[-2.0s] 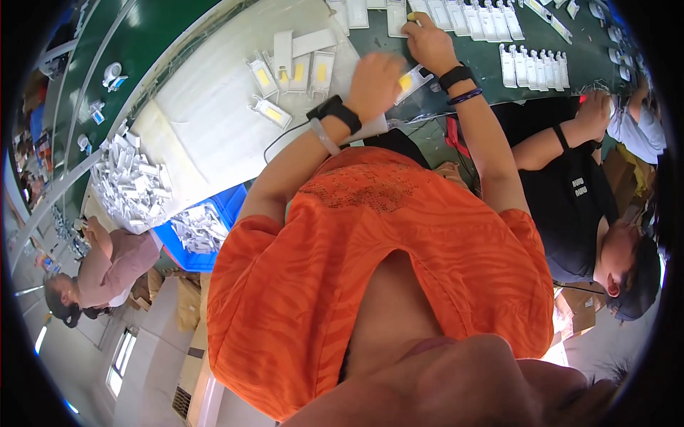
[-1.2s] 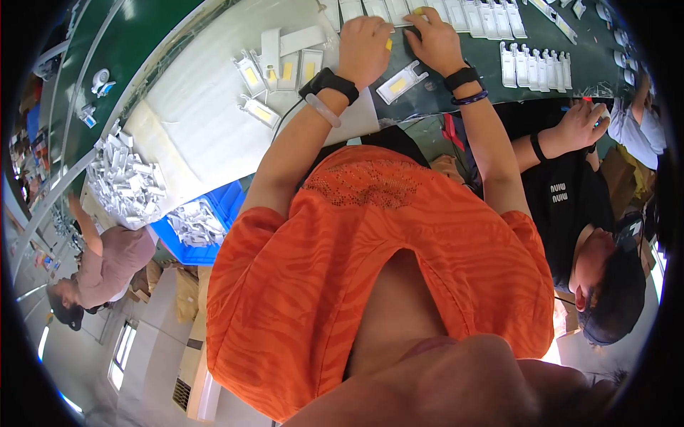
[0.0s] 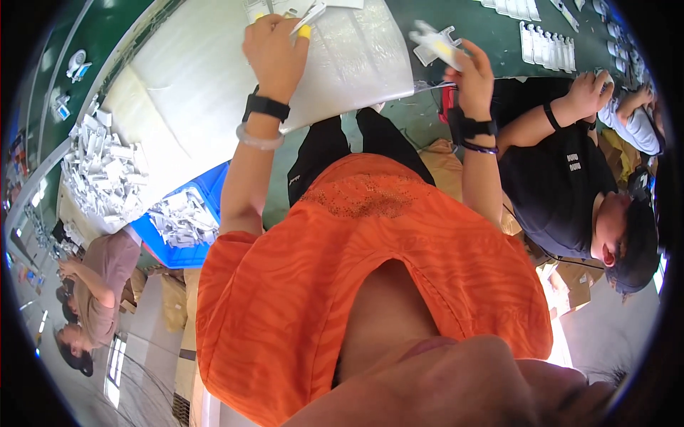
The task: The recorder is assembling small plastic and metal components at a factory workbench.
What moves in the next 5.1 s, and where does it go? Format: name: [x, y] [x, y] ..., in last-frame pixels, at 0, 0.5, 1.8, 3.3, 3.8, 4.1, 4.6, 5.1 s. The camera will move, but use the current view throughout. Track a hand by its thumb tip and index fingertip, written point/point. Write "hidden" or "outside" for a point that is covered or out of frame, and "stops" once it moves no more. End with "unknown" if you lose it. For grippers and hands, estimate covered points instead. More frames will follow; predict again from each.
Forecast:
white LED panel with yellow strip: [430, 51] [430, 51] [435, 37] [403, 36] [424, 39] [433, 42] [444, 49] [444, 49]
white LED panel with yellow strip: [438, 45] [471, 47] [475, 42] [502, 48] [492, 48] [493, 44] [509, 53] [509, 53]
white LED panel with yellow strip: [308, 18] [424, 43] [442, 46] [468, 37] stops
white LED panel with yellow strip: hidden [415, 50] hidden [450, 35] stops
white LED panel with yellow strip: [258, 12] [258, 12] [258, 12] [258, 12] [258, 12] [258, 12] [267, 7] [395, 12]
white LED panel with yellow strip: [320, 3] [320, 3] [320, 3] [320, 3] [320, 3] [316, 4] [308, 6] [521, 50]
left hand: [303, 36]/[302, 20] [415, 41]/[424, 35] [439, 73]/[454, 58] [416, 76]/[423, 69] [436, 74]/[442, 59] [435, 63]/[440, 30] [278, 22]/[270, 4] [387, 41]/[385, 11]
right hand: [459, 53]/[460, 43] [469, 64]/[479, 54] [465, 65]/[470, 47] [501, 44]/[508, 42] [481, 55]/[491, 42] [483, 52]/[495, 40] [345, 10]/outside [518, 50]/[524, 43]

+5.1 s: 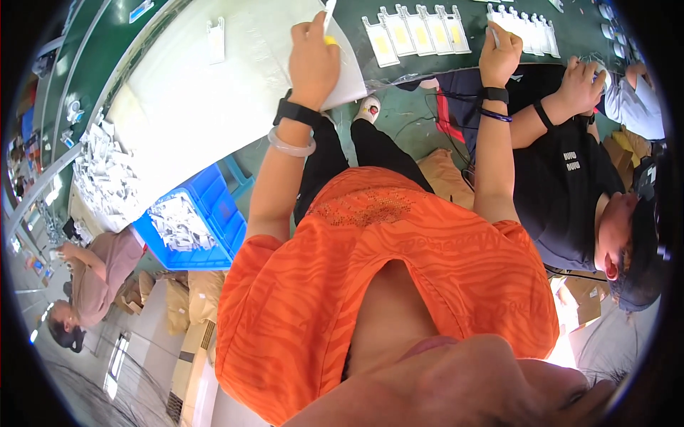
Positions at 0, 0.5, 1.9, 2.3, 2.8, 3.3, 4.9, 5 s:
white LED panel with yellow strip: [455, 31] [455, 31] [455, 31] [455, 31] [480, 19] outside [481, 28] [481, 28]
white LED panel with yellow strip: [328, 13] [354, 20] [380, 41] stops
white LED panel with yellow strip: [495, 34] [470, 31] [485, 31] [484, 31] [492, 30] [492, 30] hidden hidden
white LED panel with yellow strip: [216, 41] [216, 41] [216, 41] [217, 41] [213, 49] [272, 35] [346, 39] [351, 40]
left hand: [330, 43]/[322, 15] [354, 53]/[350, 30] [302, 42]/[289, 21] [225, 60]/[208, 53] [224, 61]/[202, 56] [276, 56]/[257, 39] [329, 66]/[330, 38] [336, 67]/[336, 38]
right hand: [485, 33]/[490, 23] [455, 46]/[463, 31] [461, 54]/[468, 40] [473, 57]/[473, 46] [480, 48]/[487, 42] [506, 5]/[510, 5] [481, 17]/[484, 10] [481, 19]/[484, 11]

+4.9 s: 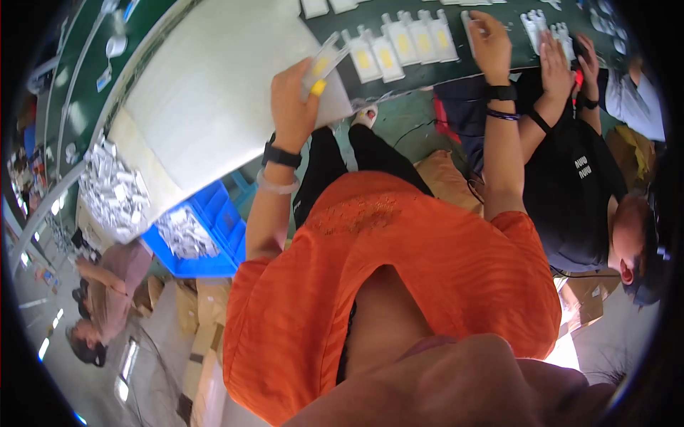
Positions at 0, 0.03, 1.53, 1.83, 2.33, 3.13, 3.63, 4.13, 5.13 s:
left hand: [312, 87]/[310, 58] [319, 88]/[316, 59] [370, 87]/[364, 43] [460, 60]/[464, 21] [475, 58]/[477, 16] [454, 57]/[447, 9] stops
right hand: [470, 21]/[473, 13] [470, 23]/[473, 14] [494, 39]/[497, 34] [487, 57]/[483, 47] [480, 60]/[483, 55] [464, 54]/[466, 51] [464, 50]/[465, 46] [468, 57]/[469, 53] [469, 41]/[473, 40]

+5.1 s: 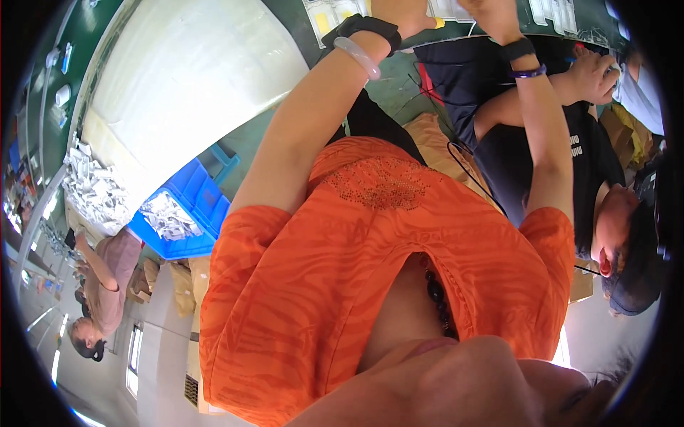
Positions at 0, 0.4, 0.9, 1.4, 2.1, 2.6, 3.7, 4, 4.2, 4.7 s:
left hand: [439, 22]/outside [416, 21]/outside [409, 22]/outside [400, 26]/outside [377, 28]/outside [368, 30]/outside [343, 41]/outside [341, 42]/outside [346, 44]/outside [314, 45]/outside
right hand: [451, 3]/[456, 2] [437, 16]/[439, 15] outside [406, 20]/[409, 17] [382, 23]/[386, 21] [387, 6]/[394, 5] [365, 38]/[368, 36] [361, 34]/[364, 31] outside [326, 38]/[331, 36]

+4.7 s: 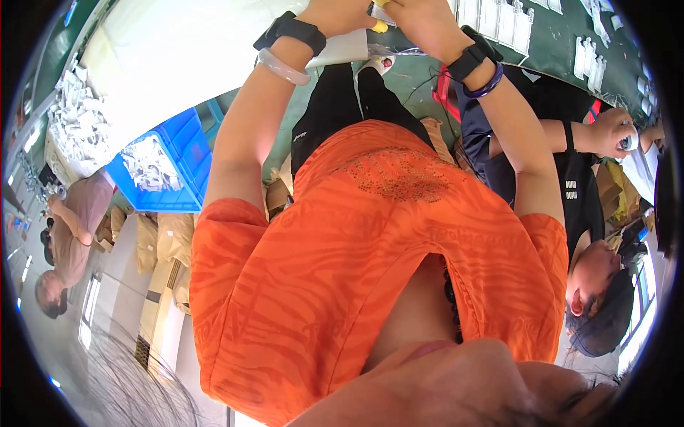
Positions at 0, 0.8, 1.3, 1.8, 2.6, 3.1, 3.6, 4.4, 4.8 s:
small white lamp with round base: hidden hidden hidden hidden hidden hidden hidden [97, 61] [86, 70]
left hand: [376, 21]/outside [361, 12]/outside [340, 55]/[364, 18] [133, 150]/[118, 138] unknown
right hand: [392, 19]/[398, 18] [495, 82]/[491, 79] [522, 47]/[532, 46] [507, 59]/[506, 51] [180, 39]/[194, 33] [179, 13]/[190, 11] [118, 37]/[115, 28] [95, 66]/[100, 68] [90, 63]/[85, 58]

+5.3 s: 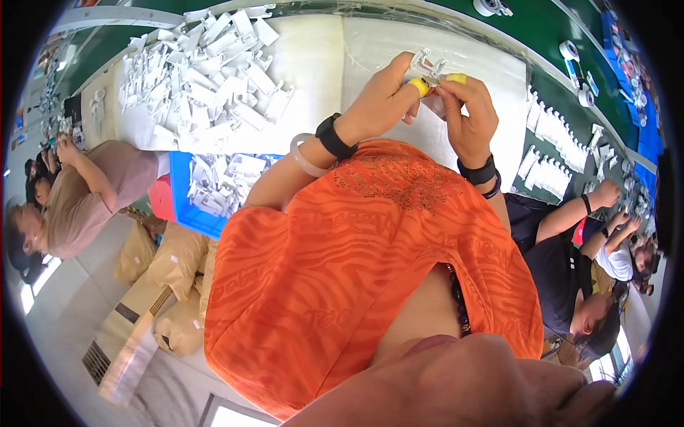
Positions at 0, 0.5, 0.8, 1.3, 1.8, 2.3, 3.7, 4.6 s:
small white lamp with round base: [426, 77] [435, 79] [435, 83] [435, 85] [433, 91] [400, 80] outside hidden
small white lamp with round base: hidden hidden hidden hidden hidden hidden outside [374, 59]
left hand: [414, 85]/[430, 73] [421, 94]/[432, 81] [421, 97]/[433, 83] [423, 99]/[433, 83] [427, 100]/[435, 84] [395, 78]/[398, 81] outside [357, 53]/[370, 28]
right hand: [441, 92]/[444, 81] [443, 94]/[444, 86] [442, 97]/[444, 88] [443, 97]/[445, 89] [441, 103]/[442, 97] [407, 90]/[409, 85] outside [390, 69]/[377, 75]

